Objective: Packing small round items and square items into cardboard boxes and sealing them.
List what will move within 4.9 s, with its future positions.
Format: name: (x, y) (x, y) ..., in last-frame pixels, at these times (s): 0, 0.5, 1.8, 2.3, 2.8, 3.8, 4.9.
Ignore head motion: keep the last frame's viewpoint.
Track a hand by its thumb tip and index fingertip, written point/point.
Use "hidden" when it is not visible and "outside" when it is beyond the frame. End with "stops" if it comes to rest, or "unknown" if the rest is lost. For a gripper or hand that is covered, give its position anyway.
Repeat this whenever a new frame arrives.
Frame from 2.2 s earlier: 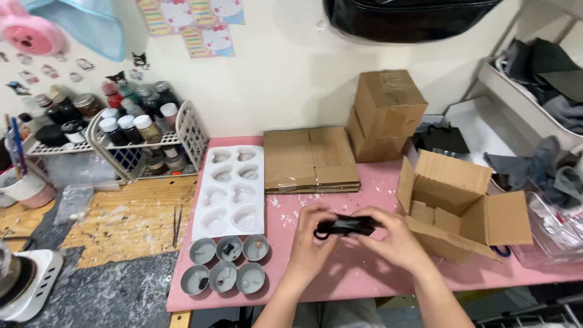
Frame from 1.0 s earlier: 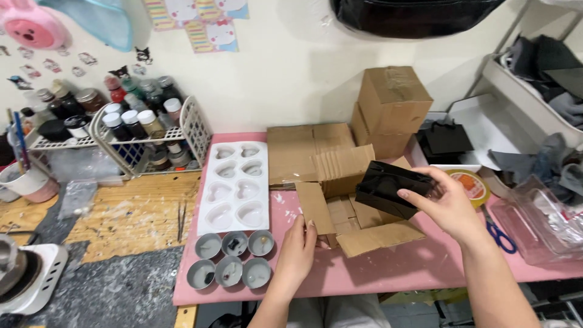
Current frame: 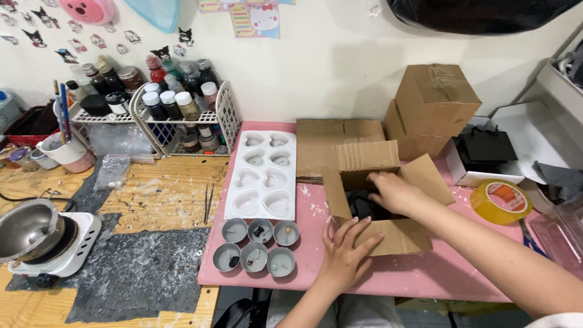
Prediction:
round grey candle tin: (286, 233) (280, 236) (394, 200) (398, 209) hidden hidden hidden
left hand: (371, 260)/(379, 234) (370, 259)/(367, 225) (365, 261)/(376, 244) (363, 250)/(342, 236) (352, 239)/(362, 217) (380, 198)/(339, 143) (384, 212)/(368, 175)
right hand: (370, 198)/(369, 180) (301, 248)/(268, 225) (396, 202)/(393, 170) (410, 274)/(440, 215) (409, 232)/(406, 227) (402, 205)/(432, 172) (397, 192)/(393, 180)

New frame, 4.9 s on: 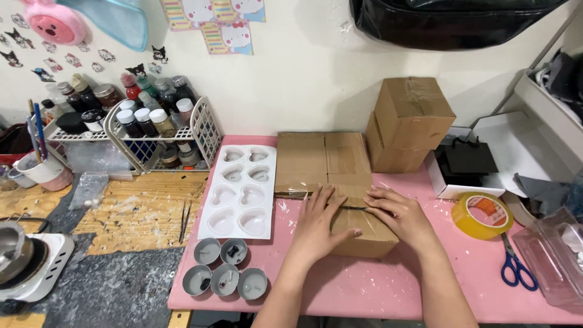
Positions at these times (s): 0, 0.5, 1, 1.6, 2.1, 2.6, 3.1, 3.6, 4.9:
left hand: (358, 233)/(341, 195) (358, 242)/(345, 199) (362, 240)/(347, 213) (360, 239)/(336, 201) (358, 240)/(332, 198) (355, 239)/(324, 196) (351, 238)/(324, 195) (359, 238)/(324, 194) (332, 216)/(322, 188)
right hand: (372, 211)/(367, 199) (373, 219)/(362, 208) (372, 233)/(365, 216) (373, 222)/(367, 215) (373, 224)/(367, 219) (372, 221)/(366, 214) (353, 227)/(350, 213) (377, 222)/(372, 215) (371, 212)/(376, 178)

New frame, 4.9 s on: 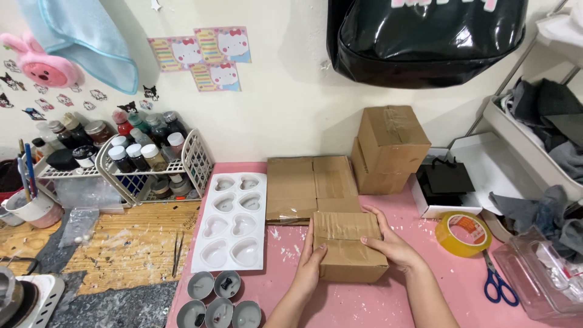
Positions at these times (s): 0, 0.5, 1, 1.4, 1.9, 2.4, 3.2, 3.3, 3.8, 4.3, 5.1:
small brown cardboard box: (349, 245) (349, 247) (371, 260) (406, 269) (409, 268) (381, 259) (344, 178) (345, 174) (359, 171) stops
stack of flattened cardboard boxes: (311, 188) (311, 188) (311, 188) (311, 188) (321, 185) (282, 169) (273, 153) (284, 154) (301, 155) (312, 161) (322, 167)
left hand: (323, 246)/(313, 219) (345, 246)/(312, 217) (335, 227)/(323, 217) (313, 206)/(315, 210) (324, 202)/(301, 208) (300, 202)/(270, 202) (295, 203)/(274, 198) (300, 203)/(280, 193) (310, 203)/(297, 189) (319, 202)/(307, 178) (329, 200)/(320, 182)
right hand: (361, 241)/(364, 206) (357, 244)/(361, 215) (386, 256)/(399, 225) (427, 268)/(444, 249) (430, 267)/(445, 247) (377, 292)/(406, 245) (342, 187)/(349, 176) (338, 181)/(347, 172) (343, 182)/(357, 164) (336, 198)/(342, 183) (344, 200)/(349, 185)

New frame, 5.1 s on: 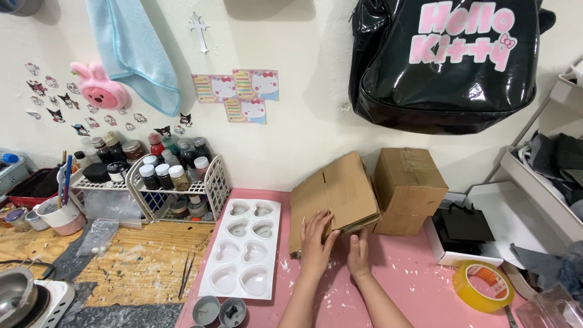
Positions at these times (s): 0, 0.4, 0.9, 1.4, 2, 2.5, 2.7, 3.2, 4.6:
stack of flattened cardboard boxes: (333, 200) (328, 205) (328, 206) (338, 197) (336, 184) (335, 186) (342, 190) (342, 192) (341, 223)
brown cardboard box with old tape: (333, 196) (327, 199) (326, 201) (324, 209) (287, 221) (291, 221) (296, 237) (296, 244) (390, 295)
left hand: (339, 233)/(331, 214) (328, 228)/(326, 216) (330, 229)/(331, 218) (318, 229)/(326, 222) (297, 249)/(305, 244) (288, 237)/(297, 232) (285, 232)/(293, 225) (281, 239)/(290, 233) (314, 261)/(314, 254)
right hand: (354, 235)/(360, 220) (337, 235)/(351, 221) (342, 233)/(355, 218) (326, 241)/(332, 228) (328, 239)/(332, 227) (326, 241)/(344, 221) (329, 236)/(366, 214) (346, 229)/(352, 214) (475, 313)/(470, 315)

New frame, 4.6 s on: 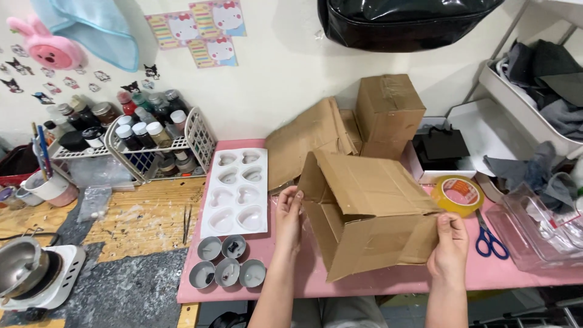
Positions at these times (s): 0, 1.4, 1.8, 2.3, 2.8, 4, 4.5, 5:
brown cardboard box with old tape: (369, 214) (374, 220) (366, 227) (355, 233) (355, 232) (358, 228) (348, 225) (348, 225)
left hand: (297, 194)/(298, 189) (342, 237)/(327, 227) (332, 219)/(337, 210) (334, 209)/(332, 204) (337, 206)/(327, 198) (352, 193)/(353, 185) (340, 192)/(334, 189) (341, 194)/(333, 190)
right hand: (444, 218)/(440, 220) (387, 222)/(411, 190) (393, 223)/(401, 203) (392, 240)/(378, 221) (389, 238)/(376, 223) (373, 257)/(388, 223) (355, 258)/(365, 227) (354, 256)/(364, 226)

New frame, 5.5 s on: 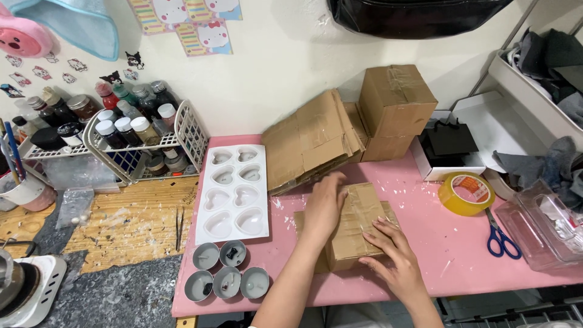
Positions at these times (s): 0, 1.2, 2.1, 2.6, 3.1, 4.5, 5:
right hand: (362, 261)/(366, 234) (384, 245)/(370, 242) (368, 213)/(357, 203) (374, 227)/(362, 227) (374, 227)/(359, 215) (366, 243)/(366, 205) (355, 199)/(359, 183)

